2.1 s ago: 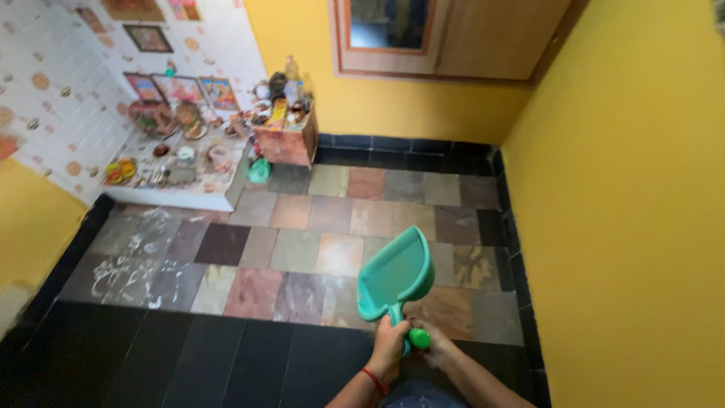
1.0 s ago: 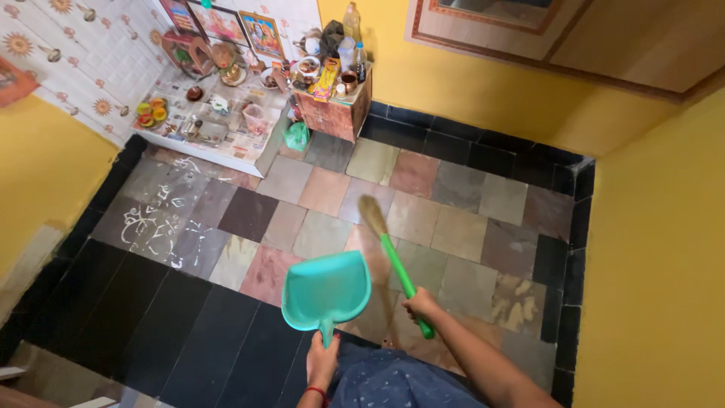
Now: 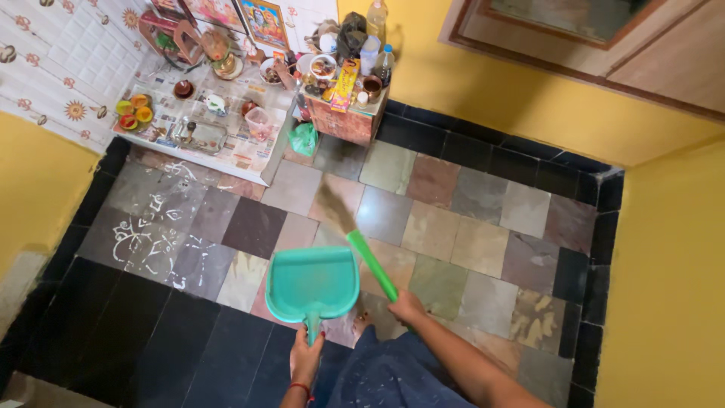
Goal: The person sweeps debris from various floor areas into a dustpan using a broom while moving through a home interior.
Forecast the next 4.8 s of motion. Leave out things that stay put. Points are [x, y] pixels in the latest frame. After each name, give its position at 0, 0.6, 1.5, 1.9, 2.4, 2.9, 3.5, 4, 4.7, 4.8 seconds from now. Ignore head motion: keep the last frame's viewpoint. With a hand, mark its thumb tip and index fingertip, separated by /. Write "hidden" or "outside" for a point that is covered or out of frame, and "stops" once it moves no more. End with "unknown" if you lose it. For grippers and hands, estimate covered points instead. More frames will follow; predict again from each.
teal plastic dustpan: [313, 286] [297, 275] [321, 214] [338, 190] [344, 151] [343, 135] [362, 117] [387, 105] [408, 84] [409, 79]
grass broom with green handle: [359, 245] [415, 244] [443, 194] [399, 163] [406, 140] [432, 174] [400, 126] [474, 131] [467, 169] [465, 157]
left hand: [323, 331]/[313, 322] [308, 320]/[293, 315] [326, 255]/[312, 248] [336, 228]/[322, 220] [323, 182]/[314, 173] [315, 160]/[310, 151] [334, 139]/[330, 129] [356, 122]/[352, 114] [374, 91]/[375, 82] [374, 86]/[375, 77]
right hand: [389, 306]/[391, 299] [410, 277]/[410, 282] [428, 221]/[429, 232] [408, 197]/[413, 205] [399, 182]/[403, 184] [414, 196]/[412, 201] [398, 165]/[399, 173] [443, 148]/[438, 158] [433, 178]/[424, 188] [428, 166]/[430, 176]

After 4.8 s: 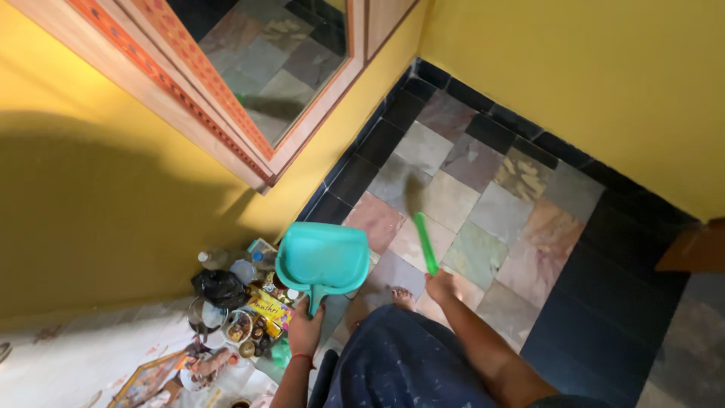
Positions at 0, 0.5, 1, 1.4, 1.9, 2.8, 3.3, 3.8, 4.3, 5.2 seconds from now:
teal plastic dustpan: [322, 261] [316, 245] [330, 235] [340, 216] [354, 195] [357, 151] [360, 147] [367, 144] [381, 126] [406, 92]
grass broom with green handle: [421, 228] [399, 275] [387, 235] [400, 208] [404, 166] [393, 125] [457, 125] [411, 107] [442, 85] [503, 85]
left hand: [323, 306]/[306, 297] [311, 288]/[299, 279] [325, 274]/[311, 266] [336, 254]/[321, 246] [350, 233]/[336, 226] [345, 183]/[334, 176] [342, 174]/[334, 166] [348, 167]/[339, 161] [364, 147]/[354, 140] [393, 112]/[385, 108]
right hand: [423, 269]/[431, 269] [431, 316]/[435, 321] [408, 281]/[415, 277] [421, 246]/[429, 250] [418, 214]/[425, 212] [406, 165]/[409, 171] [436, 151]/[435, 163] [415, 139]/[417, 146] [432, 119]/[435, 127] [477, 112]/[474, 118]

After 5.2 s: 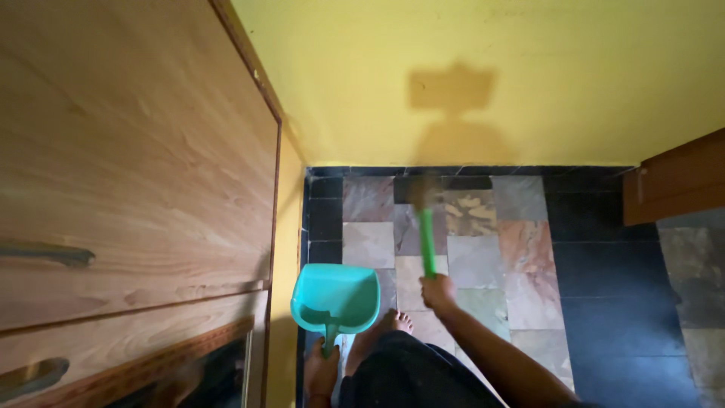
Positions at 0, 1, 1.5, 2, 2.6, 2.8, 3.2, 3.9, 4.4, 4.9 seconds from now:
teal plastic dustpan: [335, 299] [325, 278] [322, 277] [325, 278] [346, 291] [358, 303] [373, 325] [388, 335] [376, 325] [375, 264]
grass broom with green handle: [426, 230] [381, 253] [424, 286] [401, 290] [490, 350] [460, 342] outside outside [483, 363] [498, 337]
left hand: [339, 342]/[324, 334] [316, 324]/[307, 313] [312, 322]/[304, 312] [317, 321]/[304, 310] [332, 337]/[318, 320] [342, 349]/[327, 332] [354, 370]/[339, 354] [366, 381]/[354, 368] [356, 369]/[343, 357] [353, 304]/[342, 297]
right hand: [419, 277]/[421, 284] [389, 305]/[398, 302] [432, 337]/[433, 344] [411, 354]/[420, 350] [466, 394]/[478, 400] outside outside outside outside [492, 390]/[496, 386]

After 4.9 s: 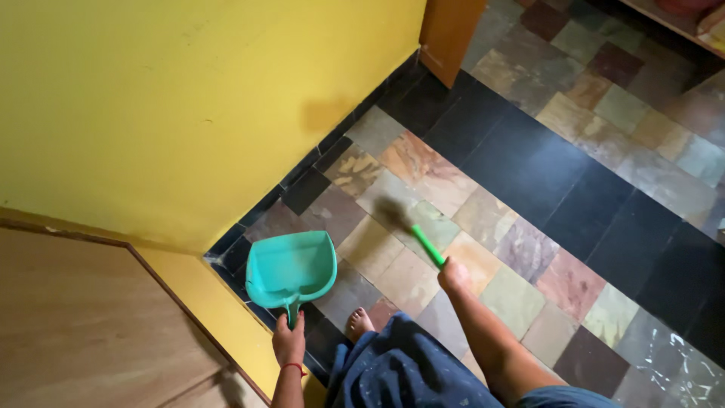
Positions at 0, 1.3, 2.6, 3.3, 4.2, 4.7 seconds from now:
teal plastic dustpan: [291, 270] [230, 256] [271, 175] [294, 141] [338, 123] [358, 124]
grass broom with green handle: [417, 232] [298, 205] [336, 173] [355, 172] [416, 189] [418, 210]
left hand: [300, 312]/[292, 316] [245, 287]/[240, 295] [268, 205]/[257, 206] [276, 167]/[269, 167] [315, 146]/[310, 145] [335, 146]/[329, 140]
right hand: [443, 268]/[444, 264] [330, 238]/[335, 231] [362, 198]/[370, 198] [376, 212]/[381, 221] [427, 229]/[433, 233] [455, 250]/[456, 250]

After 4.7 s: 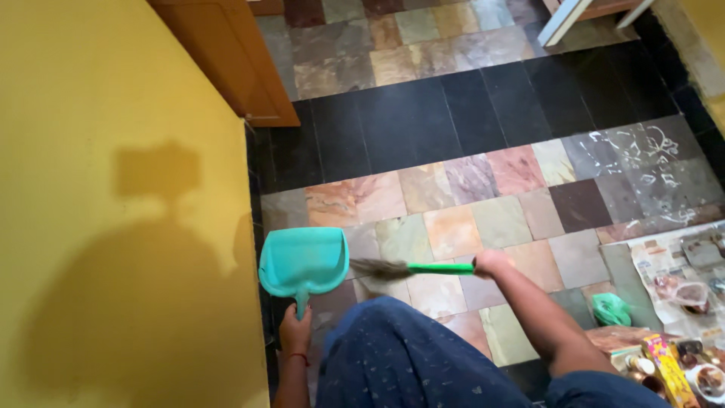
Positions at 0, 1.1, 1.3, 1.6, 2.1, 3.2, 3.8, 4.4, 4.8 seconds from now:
teal plastic dustpan: [304, 263] [325, 203] [332, 206] [335, 207] [354, 203] [417, 198] [445, 191] [475, 145] [471, 133]
grass broom with green handle: [417, 269] [432, 346] [394, 303] [373, 255] [467, 379] [526, 331] [538, 245] [522, 183] [568, 174]
left hand: [309, 303]/[296, 301] [306, 237]/[299, 234] [311, 238]/[305, 234] [312, 238]/[306, 233] [327, 232]/[323, 228] [392, 226]/[385, 218] [424, 214]/[413, 206] [453, 164]/[443, 161] [450, 152]/[439, 150]
right hand: [477, 270]/[475, 267] [405, 347]/[401, 351] [361, 314]/[358, 324] [366, 302]/[367, 305] [425, 369]/[417, 375] [494, 333]/[484, 336] [510, 282]/[504, 290] [506, 217]/[505, 226] [538, 207]/[536, 217]

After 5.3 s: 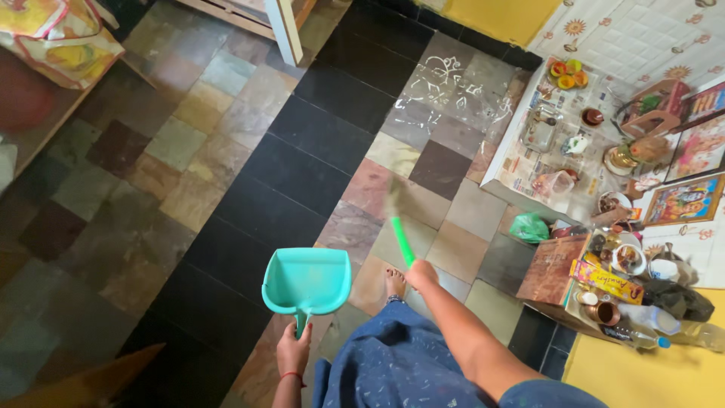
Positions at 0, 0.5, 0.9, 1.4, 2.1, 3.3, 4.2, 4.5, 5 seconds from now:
teal plastic dustpan: [307, 282] [324, 229] [325, 220] [326, 204] [314, 166] [313, 119] [341, 82] [346, 75] [361, 62]
grass broom with green handle: [398, 227] [414, 172] [460, 176] [369, 165] [443, 133] [460, 99] [473, 69] [487, 67] [403, 51]
left hand: [309, 324]/[299, 324] [328, 268]/[319, 269] [331, 258]/[322, 260] [333, 241]/[324, 244] [318, 198]/[311, 203] [313, 147]/[302, 151] [344, 107]/[335, 114] [350, 100]/[341, 107] [364, 85]/[352, 91]
right hand: [406, 275]/[410, 277] [423, 222]/[429, 225] [450, 205]/[455, 216] [405, 203]/[408, 209] [437, 165]/[439, 171] [445, 123]/[447, 133] [460, 104]/[463, 110] [469, 89]/[470, 99] [429, 83]/[430, 86]

